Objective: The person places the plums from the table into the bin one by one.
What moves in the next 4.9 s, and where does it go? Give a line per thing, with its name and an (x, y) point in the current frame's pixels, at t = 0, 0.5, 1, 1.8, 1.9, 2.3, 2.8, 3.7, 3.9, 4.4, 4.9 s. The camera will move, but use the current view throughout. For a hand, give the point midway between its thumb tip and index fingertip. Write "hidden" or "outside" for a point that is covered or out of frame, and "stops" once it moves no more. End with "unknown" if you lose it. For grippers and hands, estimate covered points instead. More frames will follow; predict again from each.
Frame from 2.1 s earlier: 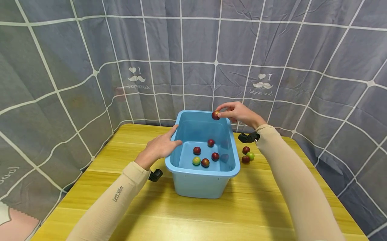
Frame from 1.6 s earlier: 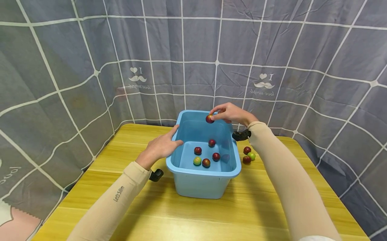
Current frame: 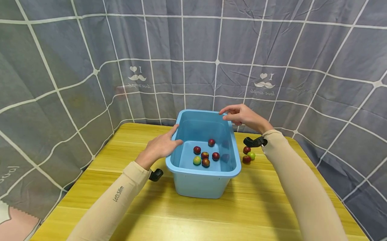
right hand: (220, 116) (236, 121) (246, 129) (254, 140) (254, 142) (256, 147) (255, 151) (252, 153) stops

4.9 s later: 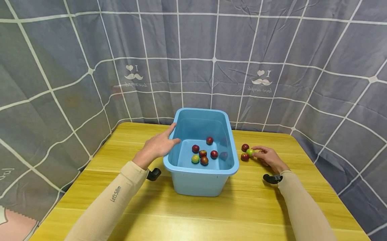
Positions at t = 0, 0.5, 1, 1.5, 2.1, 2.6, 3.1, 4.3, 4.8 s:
green plum: (250, 153) (251, 152) (253, 147) (253, 141) (252, 131) (246, 122) (235, 115) (209, 109) (207, 111)
right hand: (250, 152) (251, 151) (253, 147) (253, 141) (252, 131) (246, 121) (235, 114) (208, 109) (205, 111)

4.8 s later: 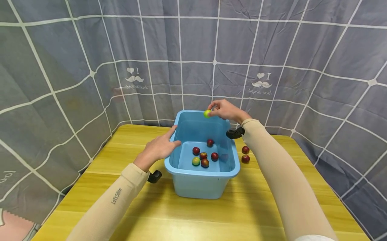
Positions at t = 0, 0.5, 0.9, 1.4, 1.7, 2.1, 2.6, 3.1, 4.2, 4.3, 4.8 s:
green plum: (208, 113) (208, 124) (207, 150) stops
right hand: (206, 113) (207, 115) (209, 115) (220, 114) (227, 117) (234, 120) (241, 124) (246, 128) (252, 143) (250, 144) (247, 147)

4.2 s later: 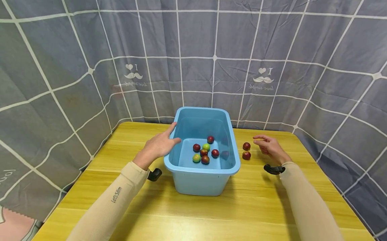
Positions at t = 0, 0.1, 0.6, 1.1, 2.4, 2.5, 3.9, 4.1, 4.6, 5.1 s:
dark red plum: (247, 146) (247, 146) (247, 146) (247, 146) (247, 146) (247, 147) (249, 130) (249, 126) (245, 119) (235, 114)
right hand: (253, 140) (252, 141) (248, 144) (247, 144) (247, 146) (247, 146) (249, 129) (248, 125) (245, 118) (235, 113)

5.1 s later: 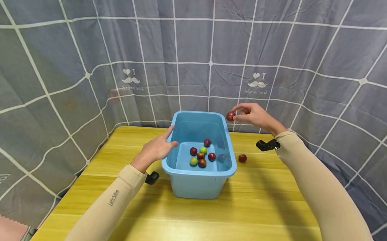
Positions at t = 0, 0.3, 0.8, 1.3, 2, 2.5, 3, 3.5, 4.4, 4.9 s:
dark red plum: (231, 116) (224, 115) (212, 119) (203, 129) (208, 146) hidden hidden hidden hidden hidden
right hand: (231, 115) (223, 115) (210, 117) (201, 128) (205, 145) (205, 141) (210, 136) (219, 135) (239, 134) (246, 136)

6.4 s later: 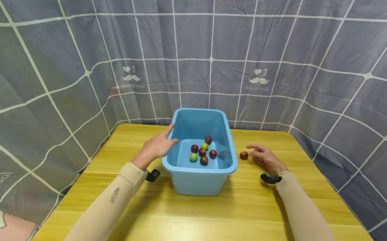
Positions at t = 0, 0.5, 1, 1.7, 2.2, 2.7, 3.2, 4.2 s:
dark red plum: (244, 155) (244, 155) (243, 155) (244, 155) (245, 154) (246, 151) (246, 144) (246, 128)
right hand: (246, 151) (244, 152) (243, 153) (243, 154) (244, 154) (245, 151) (245, 144) (247, 128)

